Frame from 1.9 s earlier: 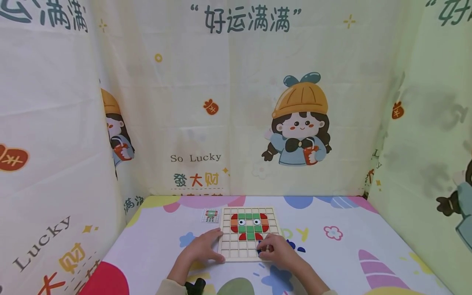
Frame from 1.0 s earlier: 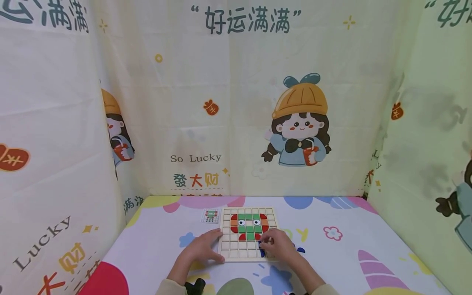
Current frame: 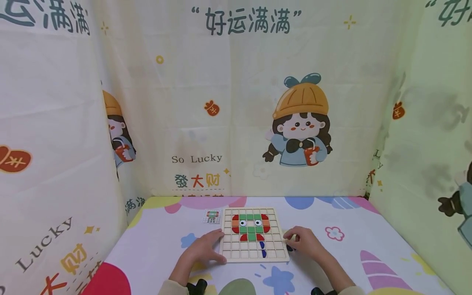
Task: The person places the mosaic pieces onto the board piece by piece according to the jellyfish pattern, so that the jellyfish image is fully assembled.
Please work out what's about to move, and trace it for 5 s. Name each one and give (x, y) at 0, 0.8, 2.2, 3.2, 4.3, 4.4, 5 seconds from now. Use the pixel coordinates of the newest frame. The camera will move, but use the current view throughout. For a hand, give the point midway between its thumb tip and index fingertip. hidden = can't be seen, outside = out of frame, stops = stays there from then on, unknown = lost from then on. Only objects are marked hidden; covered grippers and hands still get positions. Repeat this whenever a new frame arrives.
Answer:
blue half-round mosaic piece: hidden (293, 244) (287, 243) (254, 245) stops
right hand: (285, 244) (295, 249) (286, 248) (253, 250) (264, 243) (271, 242) (288, 250)

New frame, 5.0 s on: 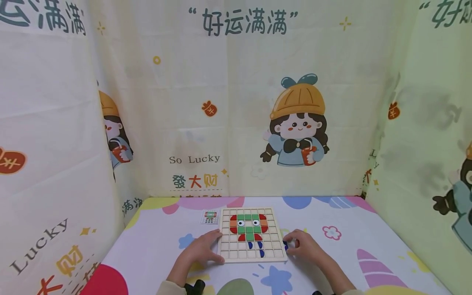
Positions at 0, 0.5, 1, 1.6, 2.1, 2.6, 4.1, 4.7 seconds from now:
blue half-round mosaic piece: (286, 247) (290, 242) (294, 242) (290, 241) (291, 240) (291, 239) (254, 250) (252, 253)
right hand: (286, 249) (290, 245) (295, 245) (291, 246) (290, 244) (289, 243) (251, 255) (252, 254)

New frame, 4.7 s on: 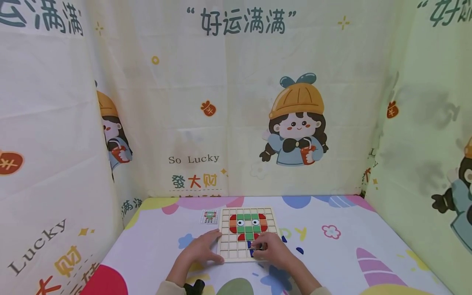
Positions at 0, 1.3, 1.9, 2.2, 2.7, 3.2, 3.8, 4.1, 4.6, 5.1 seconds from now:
blue half-round mosaic piece: (284, 238) (288, 240) (289, 237) (286, 236) (263, 238) (245, 243) stops
right hand: (251, 253) (290, 243) (289, 242) (285, 242) (263, 243) (242, 248) (240, 248) (247, 245) (270, 245) (290, 249)

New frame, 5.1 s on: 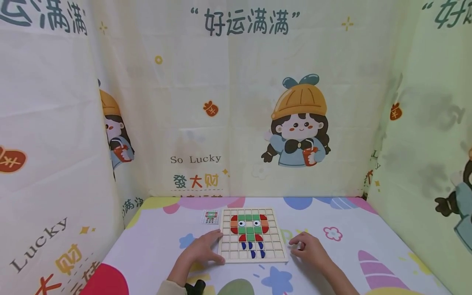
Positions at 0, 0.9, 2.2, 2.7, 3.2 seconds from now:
blue half-round mosaic piece: hidden (296, 248) (287, 244) (266, 244) (250, 248)
right hand: (292, 251) (295, 254) (286, 250) (264, 249) (247, 254)

